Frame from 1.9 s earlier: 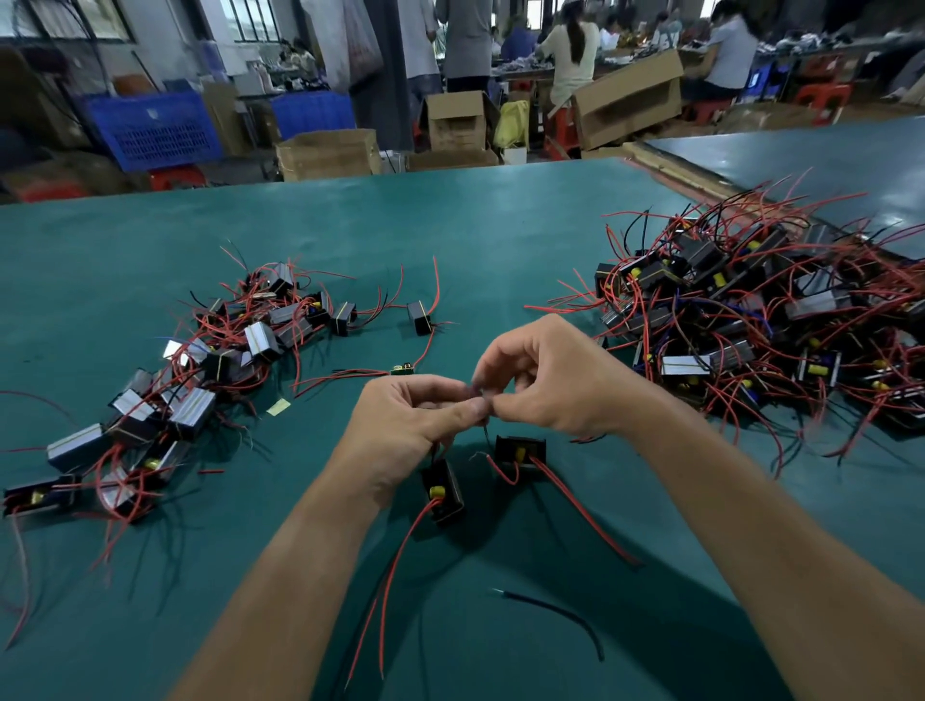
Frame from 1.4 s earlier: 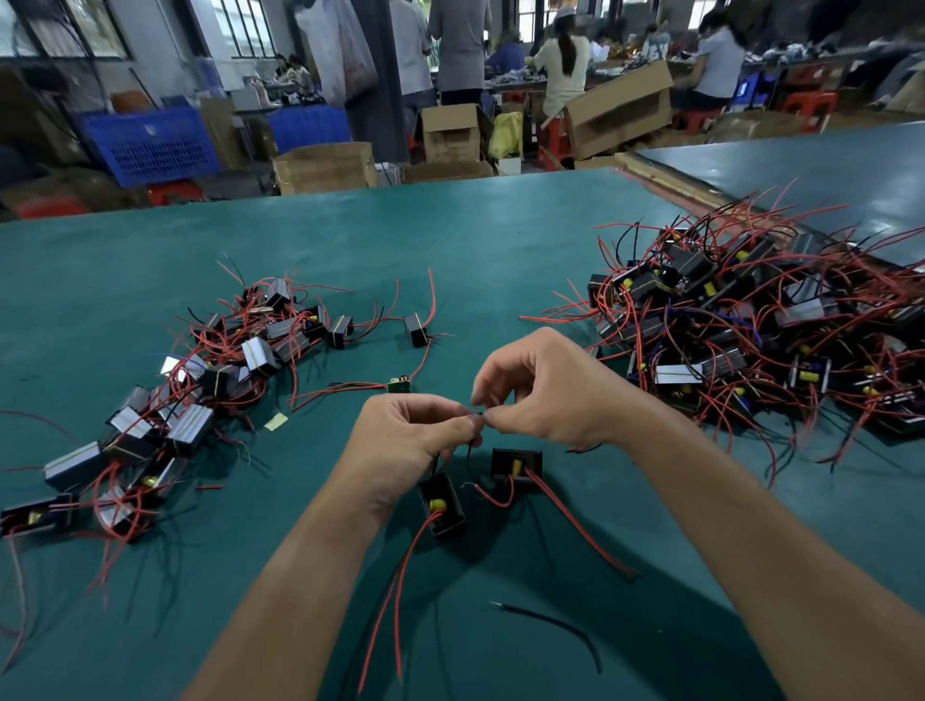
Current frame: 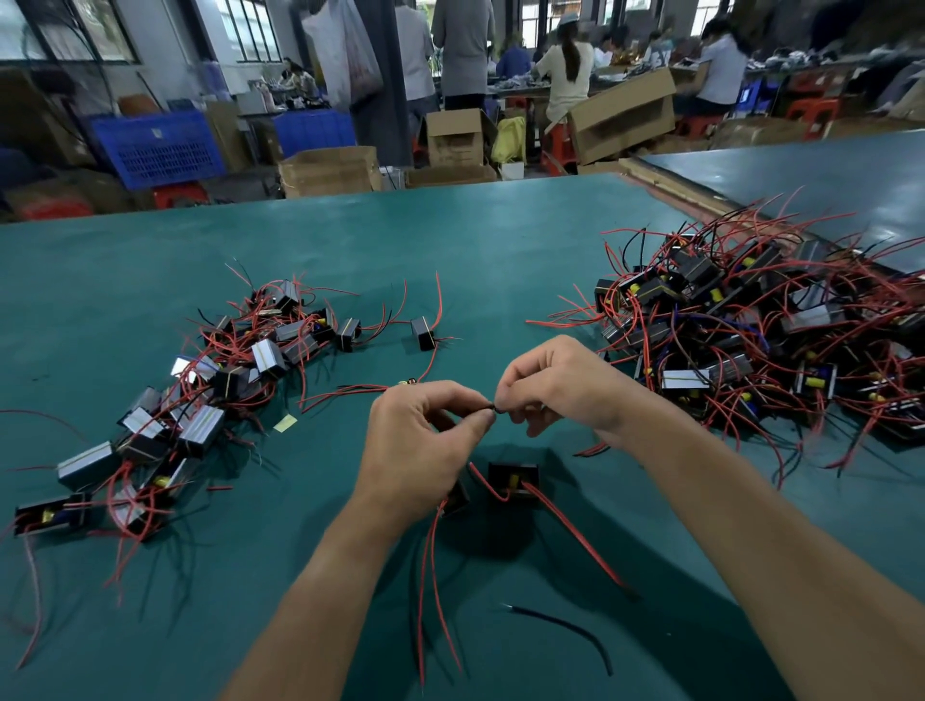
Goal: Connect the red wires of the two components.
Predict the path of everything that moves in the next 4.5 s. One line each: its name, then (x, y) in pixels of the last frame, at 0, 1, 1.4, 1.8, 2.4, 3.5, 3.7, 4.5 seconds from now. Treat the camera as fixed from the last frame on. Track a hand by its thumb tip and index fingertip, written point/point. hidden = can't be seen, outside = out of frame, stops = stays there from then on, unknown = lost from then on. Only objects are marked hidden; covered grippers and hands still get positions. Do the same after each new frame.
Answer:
left hand: (489, 415)/(498, 419) (470, 408)/(476, 411) (475, 422)/(483, 427) (493, 439)/(495, 443) (480, 420)/(484, 422) (482, 425)/(492, 436) (464, 411)/(468, 421) (503, 422)/(483, 410)
right hand: (494, 405)/(502, 414) (484, 416)/(477, 419) (474, 423)/(481, 417) (486, 438)/(495, 436) (480, 411)/(478, 408) (489, 415)/(515, 435) (472, 404)/(482, 409) (482, 401)/(489, 416)

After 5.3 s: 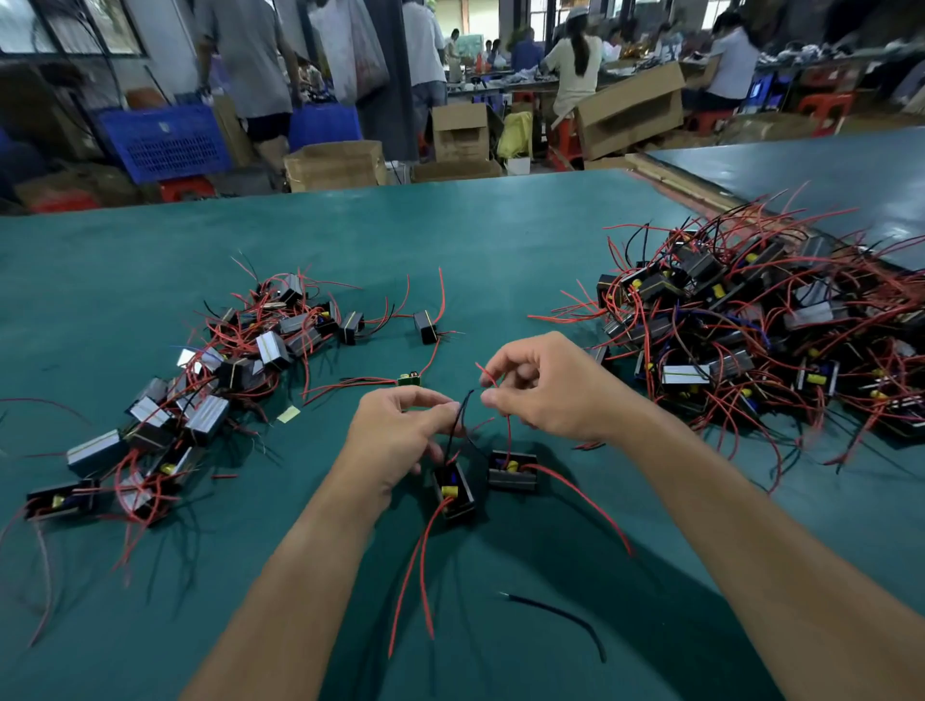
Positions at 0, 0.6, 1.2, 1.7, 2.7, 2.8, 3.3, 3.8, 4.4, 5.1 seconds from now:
small black component with red and black wires: (452, 491) (474, 503) (475, 517) (471, 508) (472, 495) (475, 493) (468, 493) (473, 503) stops
left hand: (458, 405)/(454, 409) (489, 439)/(484, 435) (505, 416)/(493, 445) (470, 403)/(484, 390) (475, 387)/(479, 402) (478, 382)/(477, 398) (473, 385)/(477, 393) (475, 391)/(490, 397) (466, 387)/(481, 400) (465, 387)/(480, 402)
right hand: (479, 397)/(484, 391) (482, 396)/(478, 378) (467, 410)/(467, 386) (493, 374)/(482, 377) (485, 375)/(483, 371) (483, 379)/(479, 366) (480, 404)/(471, 370) (477, 400)/(475, 378) (476, 401)/(463, 387) (475, 395)/(465, 387)

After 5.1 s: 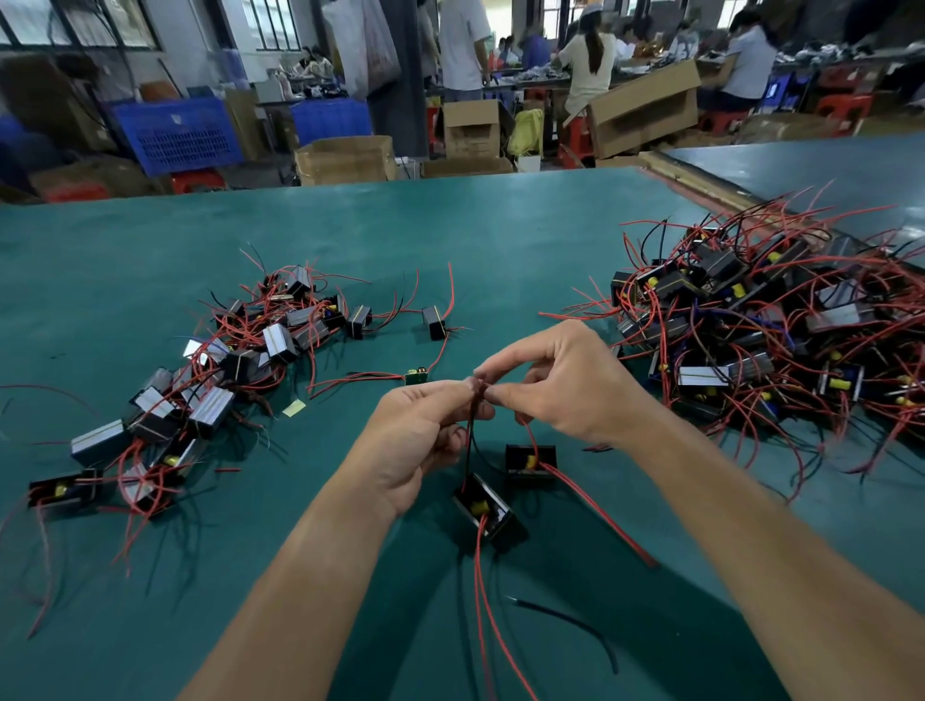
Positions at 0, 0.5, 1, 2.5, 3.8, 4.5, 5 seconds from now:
left hand: (475, 383)/(490, 399) (476, 387)/(483, 395) (486, 385)/(469, 402) (505, 405)/(510, 421) (484, 393)/(494, 403) (491, 412)/(501, 419) (504, 417)/(513, 414)
right hand: (484, 392)/(475, 384) (479, 391)/(467, 388) (486, 398)/(475, 397) (502, 378)/(507, 387) (486, 382)/(496, 389) (490, 397)/(486, 392) (484, 385)/(501, 411)

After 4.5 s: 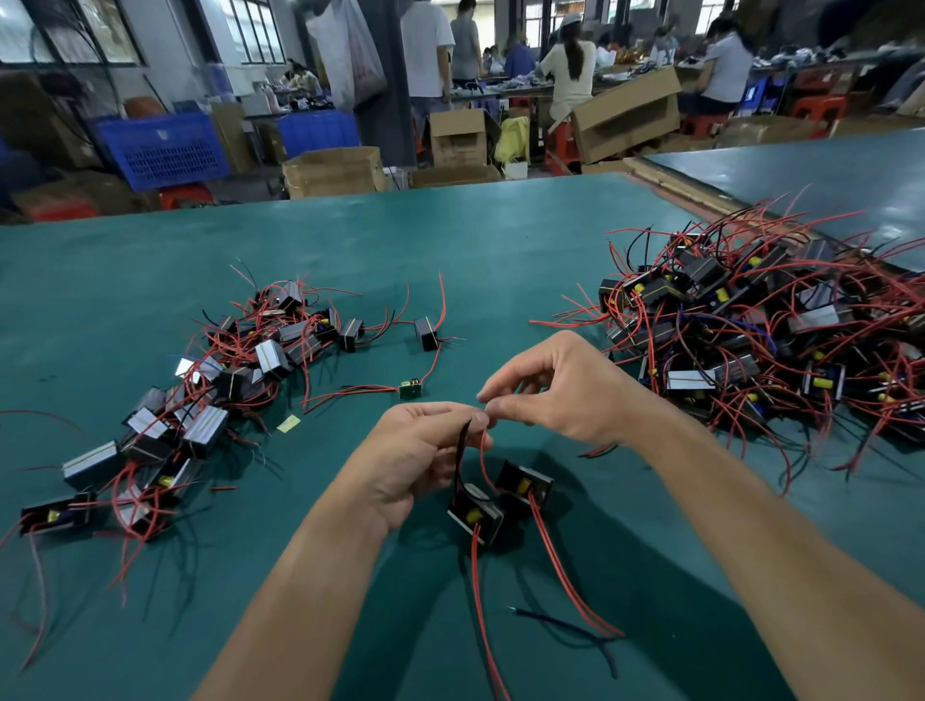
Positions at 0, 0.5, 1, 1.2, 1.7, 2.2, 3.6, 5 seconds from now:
small black component with red and black wires: (476, 513) (476, 514) (478, 514) (478, 515) (478, 513) (481, 518) (475, 514) (465, 497)
left hand: (485, 422)/(495, 429) (498, 426)/(506, 424) (492, 426)/(498, 424) (498, 430)/(497, 426) (488, 407)/(490, 427) (485, 415)/(488, 425) (497, 425)/(499, 437) (442, 395)/(437, 403)
right hand: (483, 408)/(479, 403) (477, 395)/(495, 421) (486, 401)/(486, 412) (488, 406)/(492, 418) (487, 402)/(501, 427) (490, 426)/(495, 419) (502, 424)/(518, 436) (472, 475)/(489, 457)

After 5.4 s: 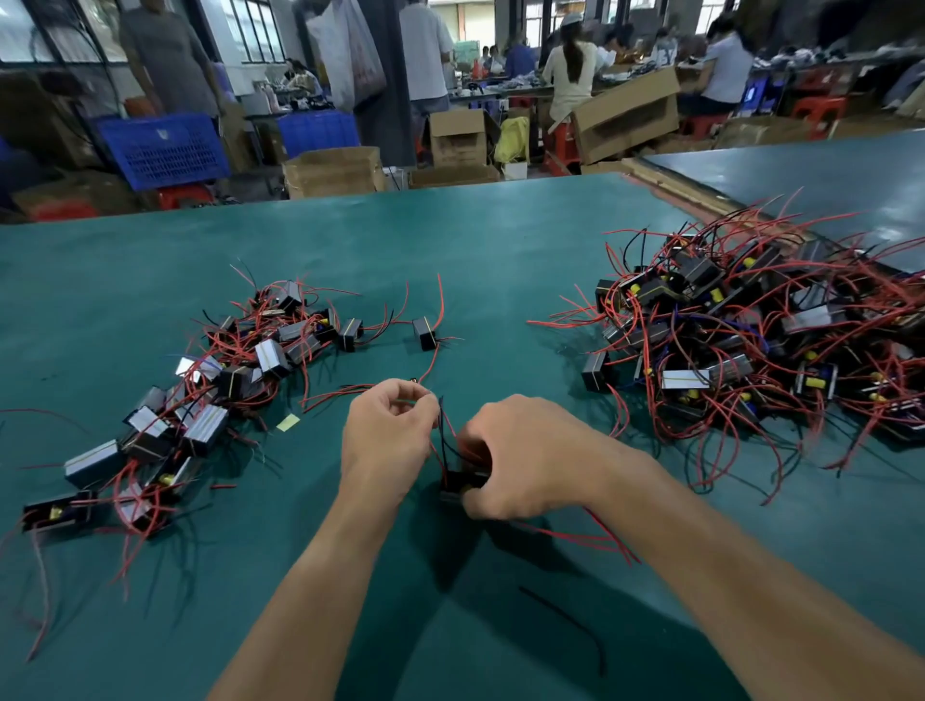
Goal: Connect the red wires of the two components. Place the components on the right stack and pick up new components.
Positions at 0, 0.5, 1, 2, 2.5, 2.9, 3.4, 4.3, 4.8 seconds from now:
small black component with red and black wires: (458, 487) (482, 406) (643, 244) hidden hidden hidden hidden hidden hidden
small black component with red and black wires: (526, 465) (528, 445) hidden hidden hidden hidden hidden hidden hidden
small black and silver component with red wires: (425, 334) (425, 334) (425, 334) (418, 332) (372, 274) (419, 323) (503, 409) (498, 433) (502, 444)
small black and silver component with red wires: (351, 334) (351, 334) (351, 334) (351, 334) (351, 334) (361, 305) (445, 404) (398, 399) (425, 419)
left hand: (427, 403)/(433, 405) (410, 368)/(411, 412) (439, 391)/(440, 419) (409, 389)/(412, 398) (426, 409)/(437, 403) (414, 414)/(419, 397) (467, 389)/(453, 408) (392, 380)/(409, 388) (424, 386)/(427, 401)
right hand: (465, 498)/(496, 472) (482, 416)/(511, 415) (677, 239)/(686, 230) (428, 340)/(426, 331) (376, 281)/(364, 269) (351, 321)/(349, 309) (481, 436)/(449, 358) (474, 454)/(456, 406) (541, 432)/(506, 443)

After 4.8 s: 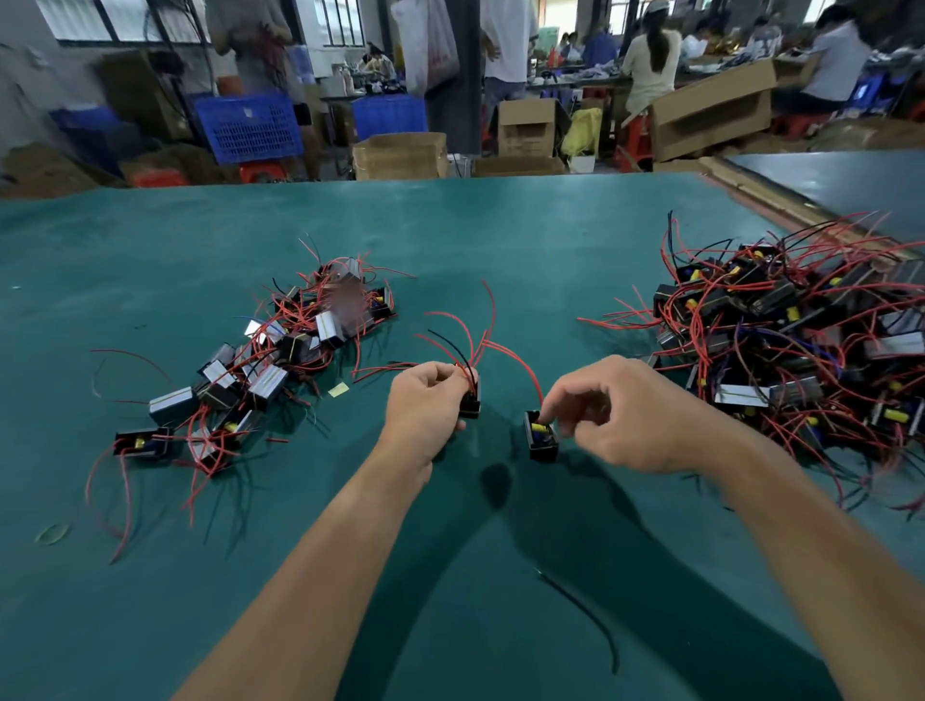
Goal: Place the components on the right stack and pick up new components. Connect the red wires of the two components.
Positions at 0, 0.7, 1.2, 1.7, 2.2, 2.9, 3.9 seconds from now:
small black and silver component with red wires: (468, 403) (481, 432) (494, 436) (500, 441) (500, 444) (509, 450) hidden
left hand: (471, 371)/(472, 386) (491, 421)/(498, 398) (499, 390)/(495, 401) (500, 396)/(508, 398) (499, 385)/(493, 390) (511, 388)/(498, 393) (521, 416)/(521, 411)
right hand: (582, 430)/(545, 436) (546, 402)/(550, 408) (533, 422)/(541, 426) (536, 424)/(538, 427) (535, 418)/(548, 421) (538, 389)/(556, 407) (567, 386)/(579, 411)

